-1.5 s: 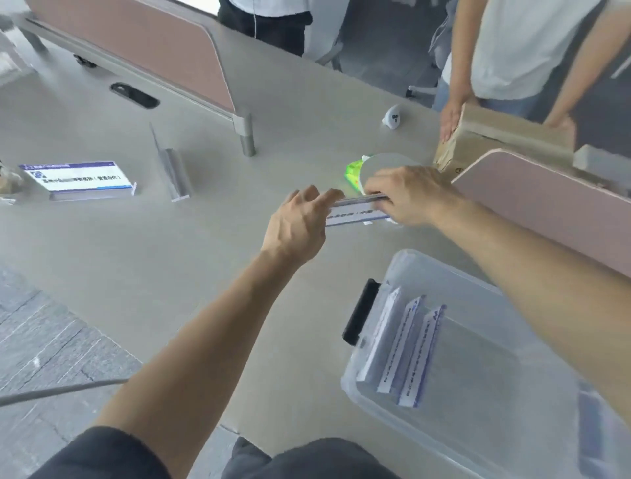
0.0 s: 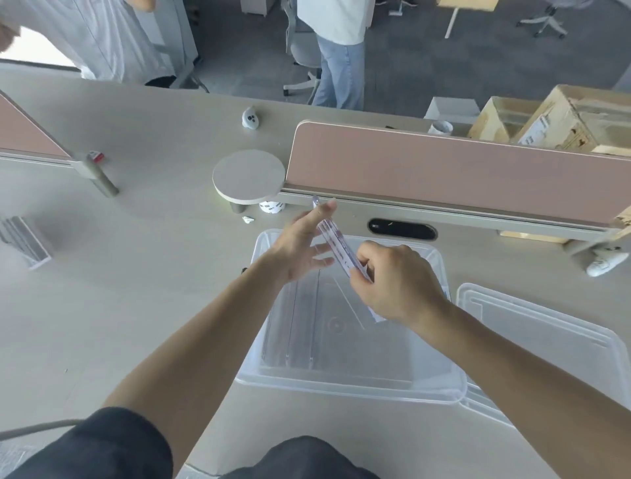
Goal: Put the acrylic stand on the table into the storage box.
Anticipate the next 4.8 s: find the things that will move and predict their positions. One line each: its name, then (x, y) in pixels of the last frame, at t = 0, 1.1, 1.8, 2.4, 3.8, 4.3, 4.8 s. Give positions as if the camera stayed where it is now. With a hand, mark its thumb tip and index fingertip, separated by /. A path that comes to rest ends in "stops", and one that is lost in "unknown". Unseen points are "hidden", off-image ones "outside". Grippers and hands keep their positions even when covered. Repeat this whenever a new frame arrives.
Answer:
acrylic stand with white and purple card: (345, 257) (352, 313) (344, 317) (343, 317) (335, 315) (335, 339) (335, 339)
left hand: (338, 206)/(334, 213) (285, 282)/(274, 259) (272, 298)/(268, 289) (269, 297)/(267, 281) (269, 298)/(256, 260) (159, 332)/(168, 331) outside
right hand: (352, 268)/(368, 271) (379, 307)/(368, 321) (354, 341)/(342, 308) (337, 349)/(350, 289) (329, 340)/(344, 299) (229, 320)/(237, 312) outside

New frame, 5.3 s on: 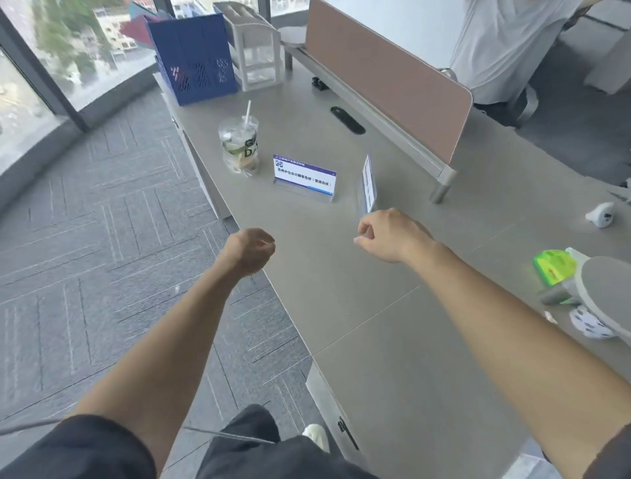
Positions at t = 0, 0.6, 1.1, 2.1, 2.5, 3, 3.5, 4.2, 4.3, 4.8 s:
acrylic stand with white and purple card: (305, 178) (305, 178) (307, 187) (457, 325) outside outside outside outside outside outside
left hand: (270, 244)/(275, 243) (266, 185)/(266, 180) (291, 160)/(278, 159) (435, 292)/(426, 289) (594, 421)/(585, 416) outside outside outside outside outside
right hand: (358, 238)/(362, 234) (327, 175)/(334, 168) (336, 175)/(330, 174) (526, 351)/(521, 338) outside outside outside outside outside outside

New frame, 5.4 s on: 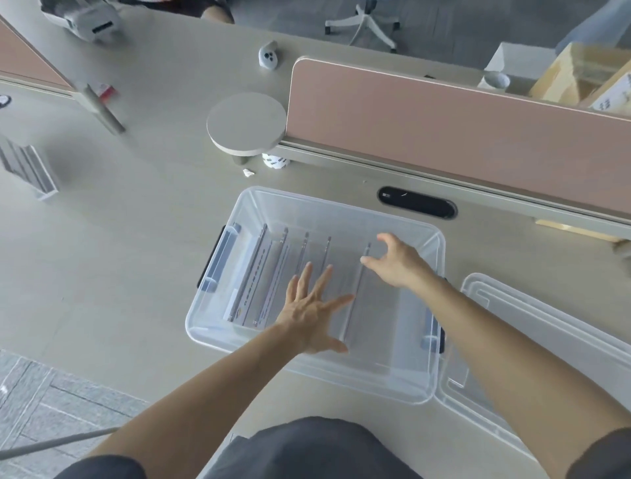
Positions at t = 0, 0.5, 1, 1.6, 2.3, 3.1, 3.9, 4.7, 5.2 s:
acrylic stand with white and purple card: (355, 291) (348, 293) (340, 292) (339, 292) (335, 307) (335, 307) (335, 307) hidden hidden
acrylic stand with white and purple card: (30, 168) (30, 168) (30, 168) (30, 168) (30, 168) (30, 168) (30, 168) (14, 154) (55, 161)
left hand: (349, 345)/(354, 289) (343, 348)/(353, 296) (335, 348)/(343, 294) (335, 346)/(344, 292) (281, 303)/(279, 287) outside outside (12, 168)/(8, 165) (5, 189)/(19, 178)
right hand: (362, 256)/(378, 240) (345, 275)/(350, 247) (336, 273)/(343, 248) (337, 270)/(344, 243) (314, 263)/(320, 264) outside/(18, 311) (8, 188)/(11, 171) (1, 140)/(22, 136) (31, 147)/(57, 129)

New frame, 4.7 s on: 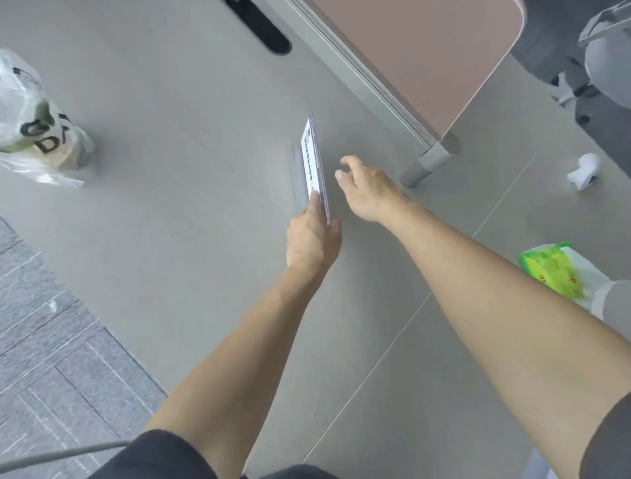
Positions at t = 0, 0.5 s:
acrylic stand with white and purple card: (312, 170) (351, 203)
left hand: (331, 216)/(317, 198) (314, 243)/(327, 228)
right hand: (339, 171)/(344, 161) (357, 191)/(383, 172)

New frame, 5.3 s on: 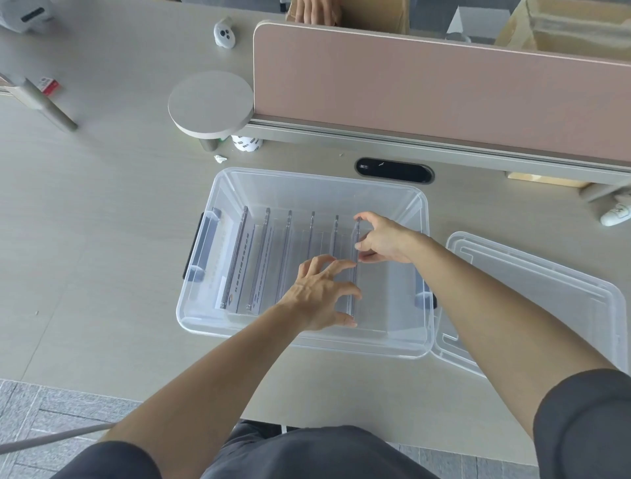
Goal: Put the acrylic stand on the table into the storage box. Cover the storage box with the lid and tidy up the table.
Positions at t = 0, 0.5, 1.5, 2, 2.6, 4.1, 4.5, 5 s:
clear plastic box lid: (532, 312) (532, 312) (532, 312) (532, 312) (532, 312) (528, 322) (582, 301) (610, 379)
left hand: (357, 321)/(359, 296) (302, 281)/(300, 280) (435, 328)/(436, 334) (544, 346)/(545, 352) (503, 296)/(491, 262) (514, 284)/(509, 241) (568, 269)/(577, 231) (619, 360)/(606, 326)
right hand: (357, 248)/(352, 220) (358, 237)/(361, 221) (546, 364)/(544, 365) outside outside (595, 292)/(611, 263) outside outside

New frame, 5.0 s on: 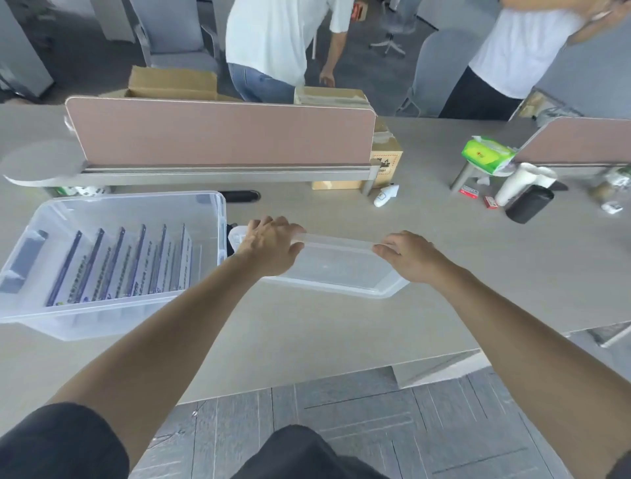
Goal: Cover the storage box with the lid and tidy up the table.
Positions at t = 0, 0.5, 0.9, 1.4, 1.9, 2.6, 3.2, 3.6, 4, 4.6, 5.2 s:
clear plastic box lid: (323, 263) (363, 308) (377, 320) (273, 222) (85, 240) (109, 245) (102, 247) (129, 251) (130, 252) (126, 249) (133, 252)
left hand: (302, 239)/(303, 228) (321, 340)/(322, 331) (330, 359)/(332, 344) (198, 297)/(217, 272) (13, 316)/(33, 295) (51, 306)/(66, 292) (61, 268)/(60, 250) (122, 240)/(111, 213) (125, 240)/(115, 213) (125, 239)/(118, 210) (31, 223)/(47, 254)
right hand: (375, 245)/(390, 259) (408, 324)/(401, 314) (424, 345)/(420, 333) (344, 288)/(352, 275) (172, 294)/(176, 278) (171, 291)/(175, 280) (126, 255)/(153, 233) (126, 240)/(152, 213) (137, 236)/(153, 216) (140, 230)/(155, 214) (210, 218)/(239, 242)

